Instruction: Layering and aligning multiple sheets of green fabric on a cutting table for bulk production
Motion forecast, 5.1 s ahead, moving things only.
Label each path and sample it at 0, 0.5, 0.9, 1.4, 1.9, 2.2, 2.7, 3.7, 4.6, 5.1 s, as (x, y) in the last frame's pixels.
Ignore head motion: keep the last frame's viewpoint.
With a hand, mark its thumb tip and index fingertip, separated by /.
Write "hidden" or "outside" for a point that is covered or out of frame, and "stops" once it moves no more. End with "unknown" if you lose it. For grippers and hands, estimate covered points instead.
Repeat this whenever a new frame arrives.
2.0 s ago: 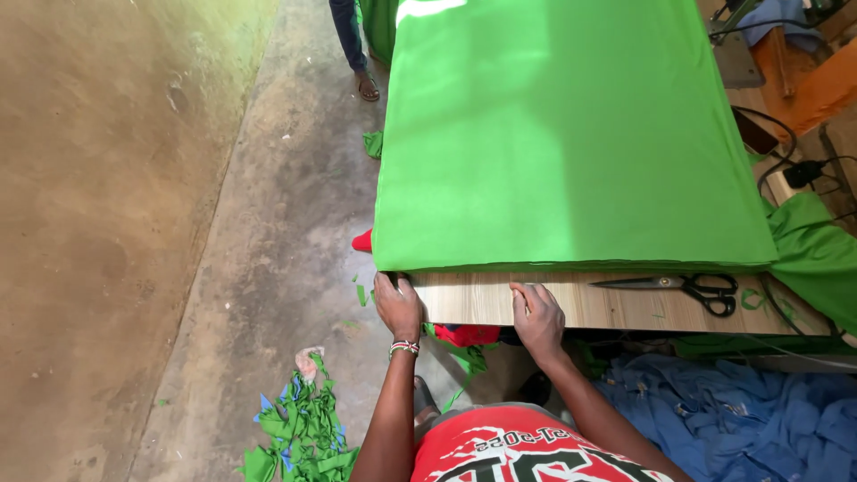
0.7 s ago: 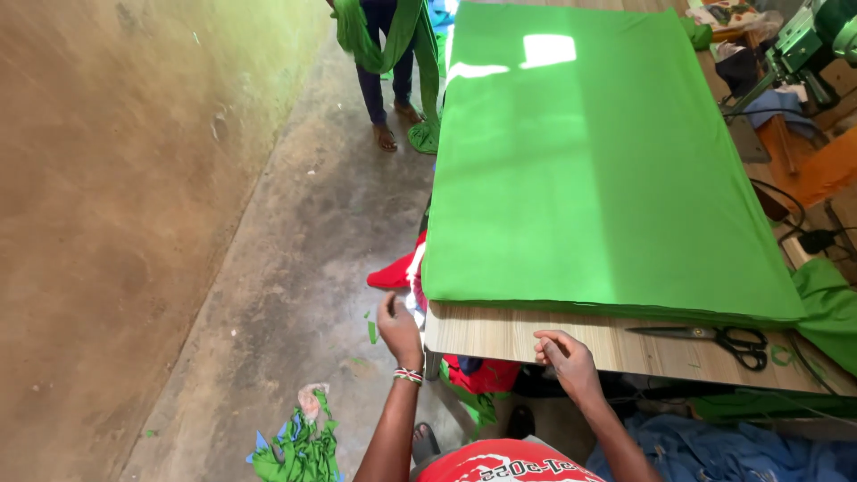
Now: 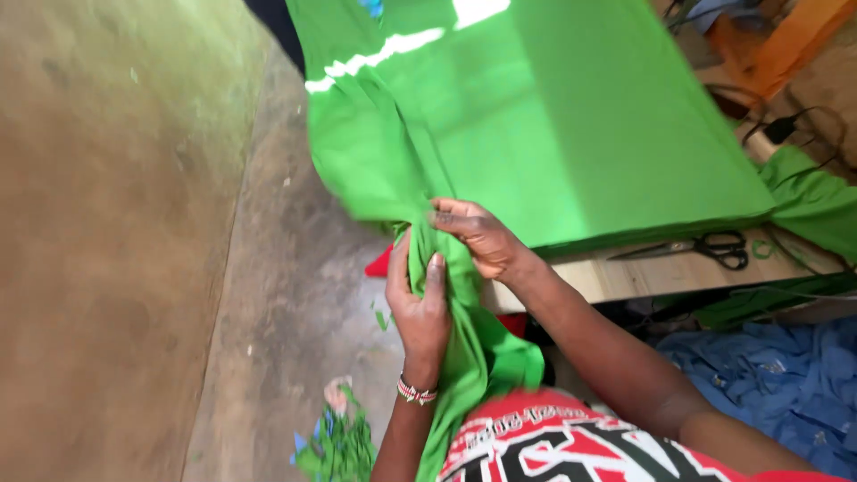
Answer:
green fabric sheet: (388, 181) (389, 226) (344, 311) (386, 274) (352, 261) (378, 259) (368, 260) (330, 233) (315, 240) (290, 243)
left hand: (435, 260)/(415, 230) (379, 329)/(382, 323) (321, 371)/(322, 357) (318, 408)/(308, 392) (240, 392)/(225, 380) (255, 337)/(245, 326) (316, 328)/(304, 325) (224, 372)/(235, 372) (290, 347)/(290, 345) (242, 371)/(243, 369)
right hand: (433, 215)/(423, 208) (478, 242)/(470, 242) (445, 351)/(441, 349) (517, 345)/(500, 329) (490, 433)/(472, 423) (524, 371)/(512, 332) (368, 407)/(365, 395) (449, 284)/(447, 288) (299, 398)/(313, 401) (275, 391)/(281, 389)

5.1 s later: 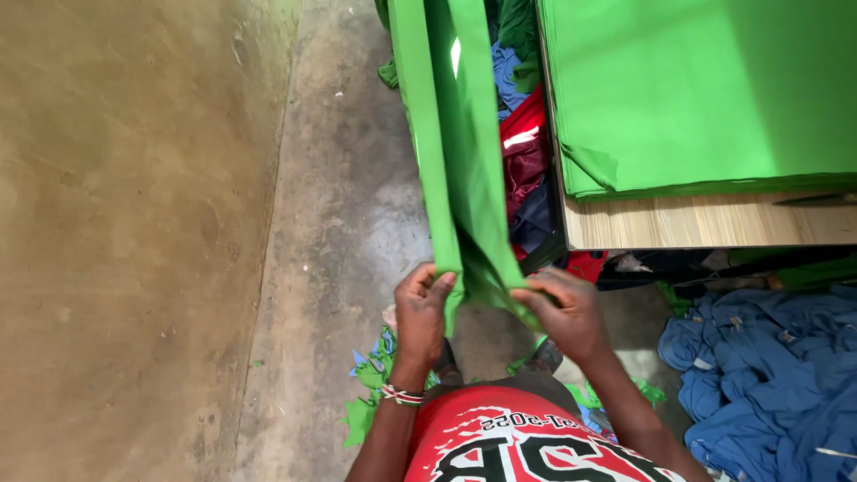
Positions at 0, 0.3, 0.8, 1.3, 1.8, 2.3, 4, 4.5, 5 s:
green fabric sheet: (455, 147) (445, 148) (453, 168) (478, 169) (482, 163) (498, 147) (326, 93) (453, 60) (628, 1)
left hand: (452, 272)/(454, 270) (477, 272)/(477, 280) (479, 271)/(482, 264) (487, 268)/(489, 260) (491, 269)/(490, 262) (489, 237)/(497, 245) unknown
right hand: (514, 294)/(517, 293) (494, 296)/(500, 296) (497, 286)/(492, 281) (501, 290)/(496, 290) (503, 293)/(506, 299) (595, 161)/(617, 146) (505, 243)/(500, 240) (719, 152)/(714, 155) outside

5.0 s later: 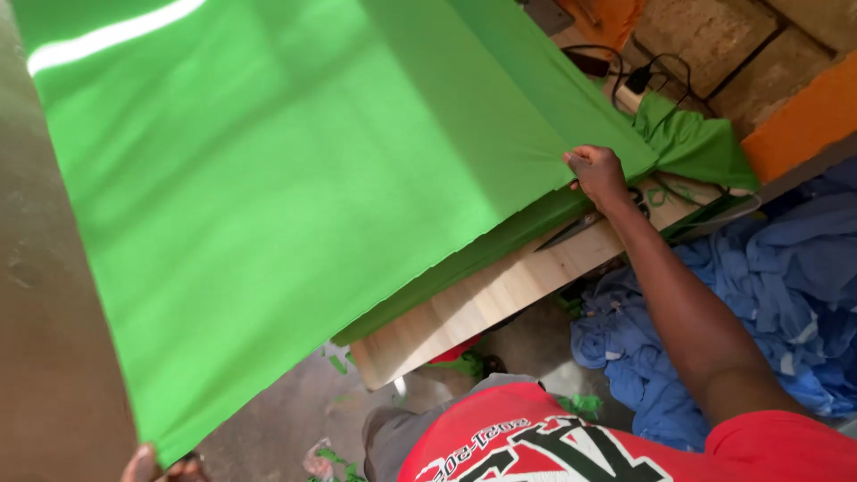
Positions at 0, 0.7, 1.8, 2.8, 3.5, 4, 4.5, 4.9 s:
green fabric sheet: (281, 167) (395, 128) (416, 153) (400, 142) (420, 156) (430, 161) (435, 171) (434, 158)
left hand: (144, 451)/(176, 452) (298, 316)/(298, 314) (326, 329)/(321, 331) (312, 305)/(310, 303) (331, 331)/(324, 334) (331, 332)/(326, 333) (318, 260)/(288, 254) (362, 268)/(323, 254)
right hand: (566, 155)/(568, 151) (620, 135)/(628, 134) (642, 156)/(650, 159) (653, 159)/(654, 163) (645, 158)/(653, 160) stops

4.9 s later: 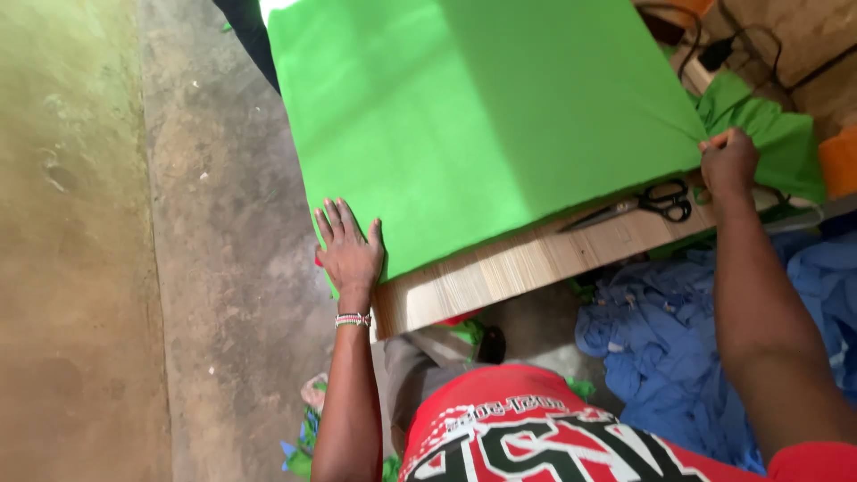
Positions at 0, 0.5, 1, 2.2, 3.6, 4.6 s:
green fabric sheet: (469, 114) (473, 69) stops
right hand: (704, 143)/(714, 147) (610, 208)/(614, 196) (566, 246)/(563, 239) stops

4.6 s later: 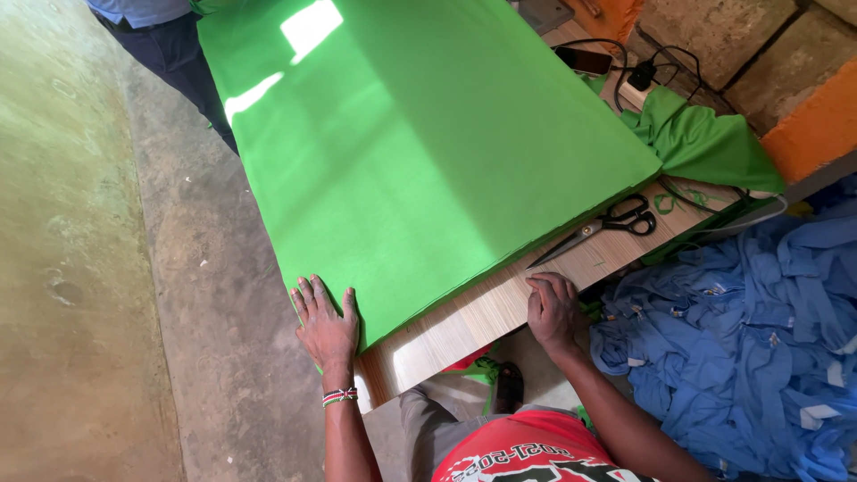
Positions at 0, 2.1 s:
left hand: (351, 290)/(315, 278) (330, 295)/(295, 281)

